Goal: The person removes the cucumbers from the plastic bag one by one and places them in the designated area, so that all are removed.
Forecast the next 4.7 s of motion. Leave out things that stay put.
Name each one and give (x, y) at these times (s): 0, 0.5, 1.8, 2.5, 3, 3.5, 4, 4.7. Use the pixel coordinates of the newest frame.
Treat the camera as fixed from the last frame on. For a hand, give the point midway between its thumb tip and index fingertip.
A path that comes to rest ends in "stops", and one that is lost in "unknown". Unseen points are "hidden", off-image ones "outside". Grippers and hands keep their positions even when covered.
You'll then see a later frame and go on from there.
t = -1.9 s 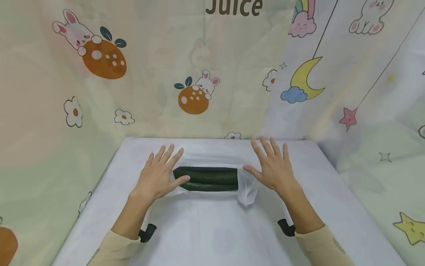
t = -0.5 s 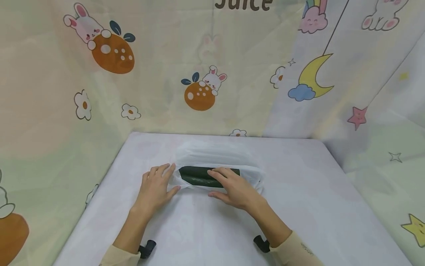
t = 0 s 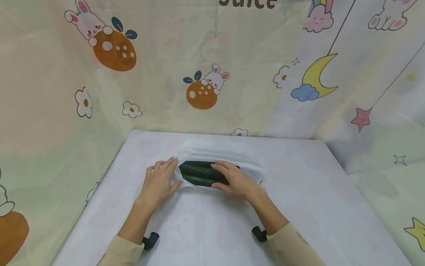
long dark green cucumber: hidden (212, 173) (218, 173) (219, 175) (220, 174) (216, 167) (212, 164) (240, 147)
right hand: (213, 177) (214, 173) (216, 174) (215, 178) (216, 176) (215, 171) (211, 168) (239, 146)

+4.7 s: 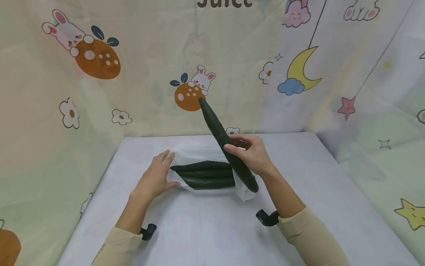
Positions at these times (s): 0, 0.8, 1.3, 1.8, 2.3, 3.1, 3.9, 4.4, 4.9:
long dark green cucumber: (227, 146) (270, 150) (301, 160) (323, 166) (329, 167) (330, 168) (334, 176) stops
right hand: (227, 144) (269, 143) (300, 151) (322, 154) (328, 159) (317, 154) (274, 150) (255, 151) (229, 154)

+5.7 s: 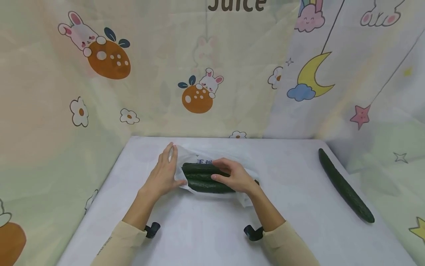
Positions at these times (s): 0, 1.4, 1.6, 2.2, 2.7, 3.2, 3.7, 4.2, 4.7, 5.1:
slender cucumber with pointed stem: (215, 169) (214, 170) (214, 170) (215, 171) (219, 172) (220, 169) (208, 165) (204, 161) (220, 161) (243, 161)
right hand: (213, 171) (212, 168) (213, 169) (214, 172) (221, 173) (225, 172) (212, 169) (207, 165) (221, 162) (244, 160)

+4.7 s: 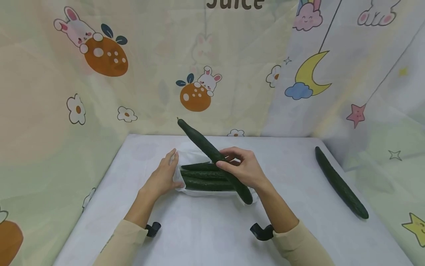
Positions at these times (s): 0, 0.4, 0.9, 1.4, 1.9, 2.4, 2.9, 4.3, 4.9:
slender cucumber with pointed stem: (218, 160) (241, 159) (264, 163) (287, 171) (309, 176) (321, 180) (324, 183) (328, 185) (328, 185)
right hand: (220, 160) (242, 158) (264, 161) (288, 166) (310, 170) (323, 174) (328, 178) (297, 169) (268, 167)

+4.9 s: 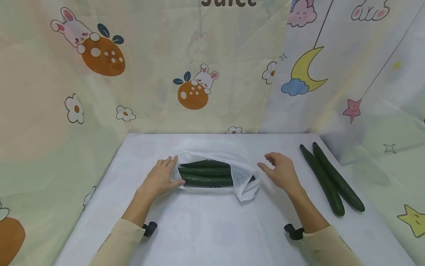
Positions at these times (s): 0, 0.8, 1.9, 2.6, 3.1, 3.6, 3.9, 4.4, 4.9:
thick dark green cucumber: (211, 182) (211, 182) (208, 180) (209, 179) (209, 182) (209, 183) (208, 185) (200, 180) (197, 169)
white plastic bag: (216, 171) (214, 172) (211, 173) (212, 173) (212, 173) (212, 174) (212, 174) (212, 175) (210, 178)
left hand: (181, 170) (177, 177) (175, 179) (174, 180) unknown
right hand: (265, 162) (233, 158) (208, 175) (204, 181) (204, 183) (206, 185) (206, 187) (201, 183) (199, 171)

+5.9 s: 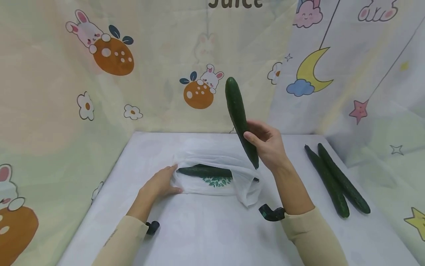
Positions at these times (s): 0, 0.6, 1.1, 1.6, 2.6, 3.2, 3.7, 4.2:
thick dark green cucumber: (240, 123) (262, 135) (288, 154) (307, 170) (316, 179) stops
right hand: (245, 129) (267, 136) (291, 150) (308, 161) (319, 171) (305, 162) (289, 157) (272, 155)

